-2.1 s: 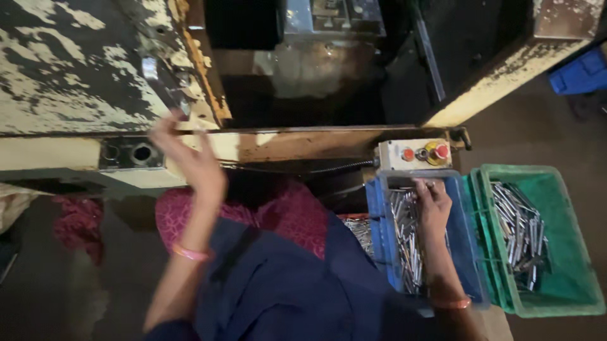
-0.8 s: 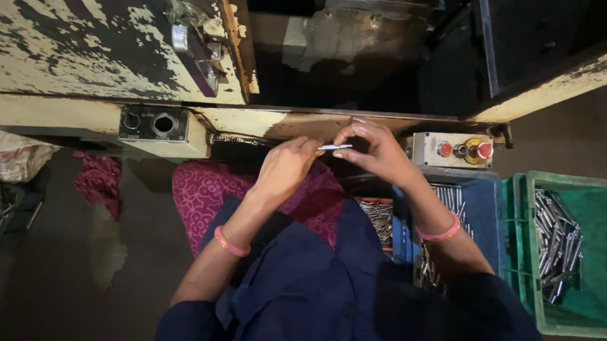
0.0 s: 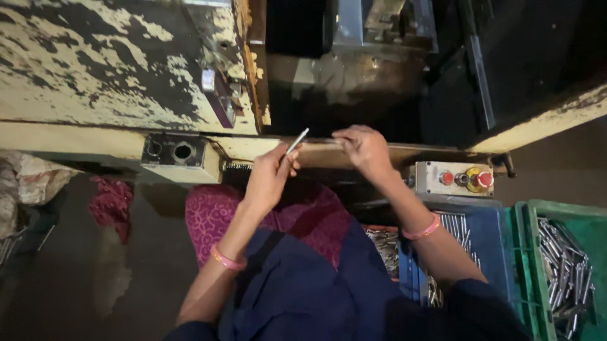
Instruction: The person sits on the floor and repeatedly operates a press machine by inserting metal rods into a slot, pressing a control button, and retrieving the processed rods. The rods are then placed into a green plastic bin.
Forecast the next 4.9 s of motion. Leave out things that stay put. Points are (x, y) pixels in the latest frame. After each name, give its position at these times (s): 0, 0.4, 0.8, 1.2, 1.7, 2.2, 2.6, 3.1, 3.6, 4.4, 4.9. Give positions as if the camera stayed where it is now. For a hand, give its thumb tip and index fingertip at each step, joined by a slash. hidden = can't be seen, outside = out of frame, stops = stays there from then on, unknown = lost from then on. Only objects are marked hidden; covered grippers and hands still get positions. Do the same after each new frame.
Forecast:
steel rod: (295, 144) (293, 154) (288, 168) (288, 168) (293, 125) (308, 59) (320, 82) (376, 131) (409, 150) (394, 177) (401, 203)
machined steel rod: hidden hidden outside outside outside (350, 63) (369, 97) (415, 139) (448, 166) (413, 200) (417, 230)
left hand: (294, 153)/(299, 149) (297, 158)/(303, 155) (293, 166)/(300, 163) (291, 171)/(298, 169) (292, 126)/(307, 127) (331, 61)/(337, 43) (352, 86)/(356, 73) (405, 140)/(413, 122) (438, 164)/(448, 152) (408, 187)/(417, 189) (418, 215)/(425, 216)
right hand: (342, 142)/(337, 129) (310, 77)/(319, 74) outside outside outside (363, 59)/(350, 51) (386, 90)/(371, 84) (417, 148)/(427, 138) (452, 174)/(460, 165) (567, 266)/(568, 260) (547, 247)/(549, 247)

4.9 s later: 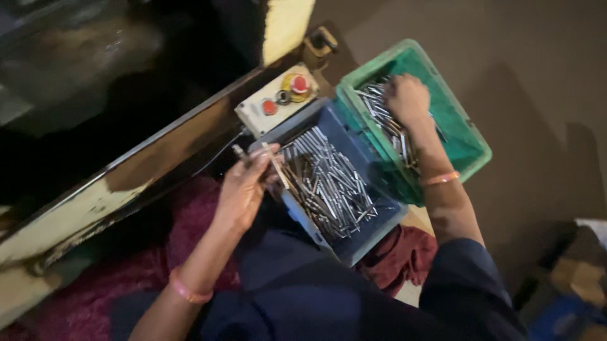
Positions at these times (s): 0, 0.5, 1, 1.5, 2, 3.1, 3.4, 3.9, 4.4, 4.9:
steel rod: (243, 156) (264, 145) (261, 151) (209, 145) (59, 178) outside outside (0, 184) (7, 199) (19, 210)
machined steel rod: (277, 168) (297, 155) (287, 153) (241, 143) (114, 136) (37, 170) (81, 150) (95, 143) (97, 144) (89, 157)
machined steel rod: hidden (321, 143) (291, 152) (246, 139) (118, 130) (41, 162) (81, 142) (91, 136) (100, 137) (101, 152)
left hand: (264, 156)/(274, 149) (284, 146)/(293, 137) (280, 149)/(285, 138) (234, 141)/(238, 130) (92, 137)/(81, 111) (1, 181)/outside (32, 157)/(32, 131) (56, 148)/(62, 132) (66, 160)/(61, 135) (66, 170)/(59, 148)
right hand: (391, 90)/(392, 89) (328, 130)/(320, 121) (292, 143)/(291, 137) (245, 147)/(231, 134) (138, 136)/(114, 118) (52, 164)/(48, 169) (86, 148)/(81, 156) (107, 138)/(108, 155) (115, 143)/(104, 148) (113, 163)/(88, 157)

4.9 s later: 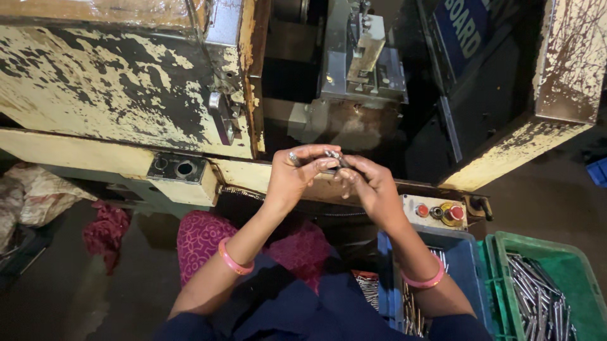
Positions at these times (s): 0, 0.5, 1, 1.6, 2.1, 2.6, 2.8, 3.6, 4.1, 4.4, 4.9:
steel rod: (295, 160) (293, 158) (294, 160) (292, 162) (292, 167) (316, 188) (348, 206) (430, 251) (415, 253) (398, 238) (392, 240)
machined steel rod: (339, 162) (338, 174) (334, 169) (338, 171) (337, 171) (347, 202) (372, 224) (422, 278) (406, 273) (403, 262) (399, 267)
machined steel rod: (345, 164) (342, 171) (339, 167) (340, 164) (346, 170) (351, 202) (377, 225) (427, 280) (410, 276) (407, 265) (404, 269)
left hand: (329, 160)/(333, 150) (326, 159)/(331, 153) (323, 158)/(328, 155) (325, 166)/(327, 159) (325, 169)/(331, 159) (347, 191)/(351, 181) (375, 214)/(380, 209) (440, 269)/(447, 261) (426, 269)/(430, 259) (409, 255)/(411, 249) (404, 257)/(406, 253)
right hand: (344, 173)/(334, 162) (343, 171)/(330, 174) (339, 169)/(329, 181) (345, 169)/(338, 185) (343, 176)/(337, 182) (351, 201)/(338, 209) (375, 226)/(361, 229) (436, 275)/(414, 267) (411, 273)/(398, 265) (476, 294)/(476, 281) (535, 320)/(537, 318)

